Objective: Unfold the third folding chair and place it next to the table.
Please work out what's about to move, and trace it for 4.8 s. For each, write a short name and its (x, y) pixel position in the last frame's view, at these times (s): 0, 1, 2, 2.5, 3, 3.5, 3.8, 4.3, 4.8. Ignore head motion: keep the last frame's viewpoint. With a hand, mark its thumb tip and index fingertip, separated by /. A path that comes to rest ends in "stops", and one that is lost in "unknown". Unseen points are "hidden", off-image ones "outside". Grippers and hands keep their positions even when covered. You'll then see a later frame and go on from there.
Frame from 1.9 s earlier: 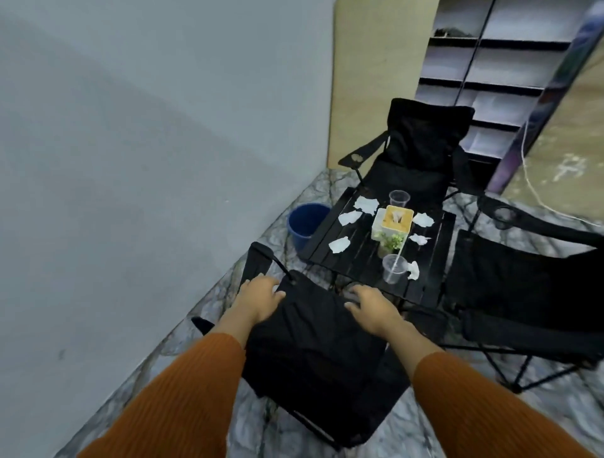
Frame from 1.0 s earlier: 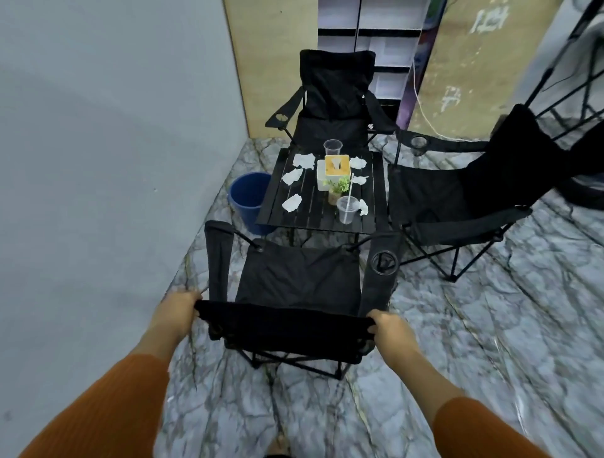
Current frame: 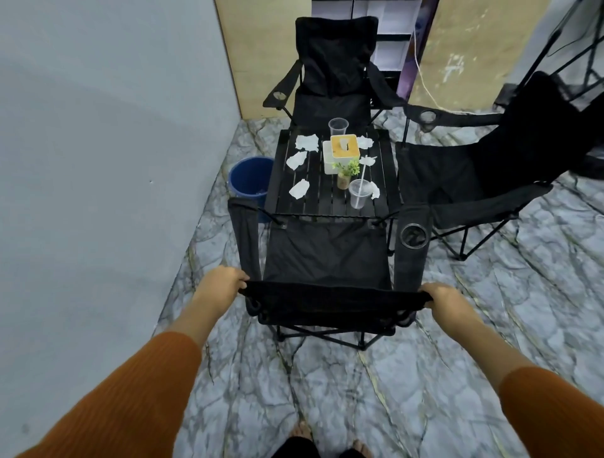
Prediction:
black folding camping chair: (330, 272) (330, 269) (329, 281) (315, 260) (309, 257) (306, 251) (295, 201) stops
left hand: (237, 281)/(246, 276) (306, 240)/(301, 224) (311, 272)/(301, 258) (242, 227)/(225, 227) (244, 236)/(240, 245) (242, 224)/(237, 235) (237, 234)/(228, 235) (196, 215)/(188, 206) (127, 171)/(117, 156)
right hand: (440, 308)/(424, 304) (349, 243)/(355, 231) (339, 280)/(348, 266) (270, 248)/(277, 249) (255, 254)/(262, 254) (255, 248)/(262, 251) (270, 244)/(276, 237) (248, 201)/(251, 189) (184, 162)/(193, 150)

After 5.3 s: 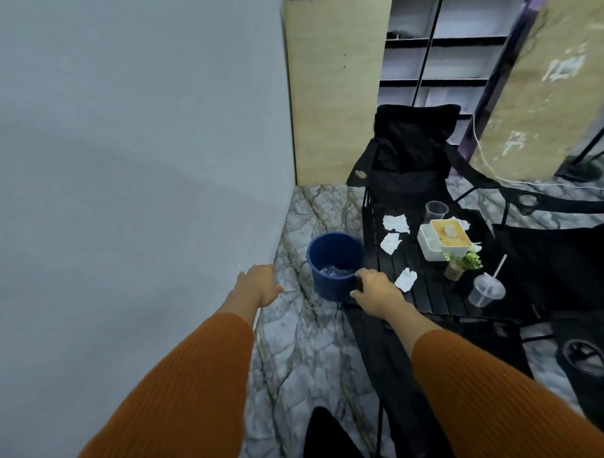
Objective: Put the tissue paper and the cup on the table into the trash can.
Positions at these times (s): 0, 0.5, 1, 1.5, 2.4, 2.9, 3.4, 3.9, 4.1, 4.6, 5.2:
crumpled white tissue: (406, 280) (406, 280) (406, 280) (406, 280) (401, 278) (352, 240) (347, 248) hidden hidden hidden hidden
crumpled white tissue: (391, 243) (391, 243) (391, 243) (391, 243) (390, 246) (337, 235) (333, 252) hidden hidden hidden hidden
crumpled white tissue: (395, 223) (395, 223) (395, 223) (395, 223) (395, 223) (395, 223) (395, 223) (395, 223) (395, 223) (398, 216) (333, 219)
clear plastic cup: (435, 212) (435, 212) (435, 212) (435, 212) (435, 212) (435, 212) (435, 212) (435, 212) (435, 212) (431, 219) (357, 233)
left hand: (282, 285)/(273, 268) (307, 224)/(304, 206) (342, 198)/(348, 184) (365, 211)/(375, 205) (387, 244)/(392, 248) (335, 233)/(337, 233) (331, 242)/(333, 238) (392, 211)/(397, 205) (398, 222)/(406, 212) (390, 217)/(394, 220) (328, 222)/(329, 223)
right hand: (353, 291)/(359, 277) (347, 229)/(353, 209) (372, 210)/(384, 200) (387, 232)/(402, 232) (403, 284)/(401, 281) (353, 242)/(351, 242) (349, 251)/(354, 246) (405, 216)/(411, 212) (422, 215)/(431, 208) (429, 216)/(427, 212) (359, 216)/(358, 214)

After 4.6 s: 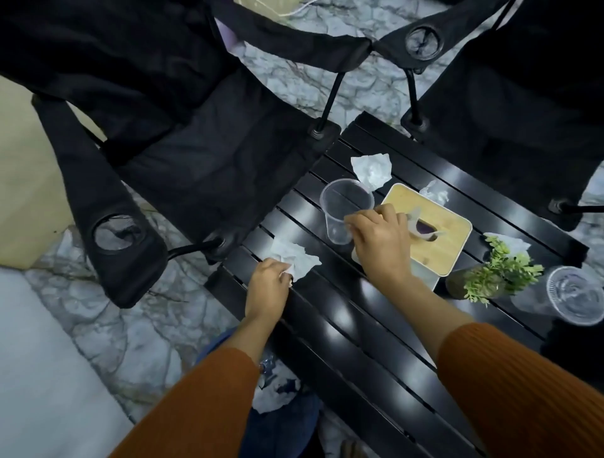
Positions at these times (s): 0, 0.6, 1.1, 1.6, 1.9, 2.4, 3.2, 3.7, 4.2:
crumpled white tissue: (293, 259) (190, 419) (239, 439) hidden hidden hidden hidden hidden hidden
clear plastic cup: (344, 209) (254, 355) (279, 388) (262, 369) (262, 369) hidden hidden hidden hidden
clear lidded cup with straw: (564, 296) (564, 296) (564, 296) (564, 296) (564, 296) (564, 296) (555, 297) (542, 312) (331, 358)
crumpled white tissue: (510, 245) (510, 245) (510, 245) (510, 245) (510, 245) (510, 245) (527, 235) (518, 230) (242, 390)
left hand: (281, 275)/(289, 267) (188, 449)/(190, 436) outside/(208, 440) (342, 379)/(333, 354) (478, 363)/(474, 342) (554, 247)/(555, 222) (515, 241)/(518, 230) (511, 254)/(503, 234) (249, 406)/(240, 399)
right hand: (359, 227)/(352, 223) (252, 408)/(247, 406) (277, 443)/(268, 412) (454, 416)/(452, 387) (560, 418)/(571, 393) (543, 339)/(601, 329) (546, 290)/(597, 292) (549, 348)/outside outside/(335, 413)

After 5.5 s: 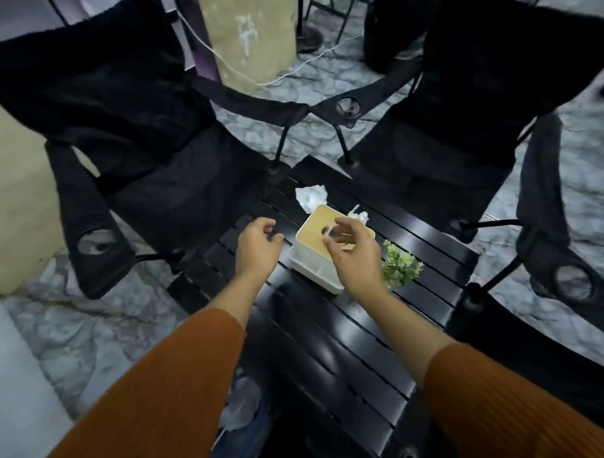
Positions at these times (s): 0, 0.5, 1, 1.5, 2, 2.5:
crumpled white tissue: (311, 197) (314, 198) (315, 203) (290, 188) (172, 274) (170, 404)
crumpled white tissue: (359, 215) (359, 215) (352, 219) (342, 193) (212, 282) (178, 396)
left hand: (279, 234)/(274, 223) (314, 198)/(310, 183) (315, 205)/(313, 196) (293, 194)/(289, 184) (169, 293)/(163, 282) (163, 425)/(155, 417)
right hand: (327, 238)/(332, 222) (365, 214)/(370, 202) (352, 223)/(350, 216) (340, 200)/(341, 192) (210, 293)/(211, 282) (179, 404)/(178, 390)

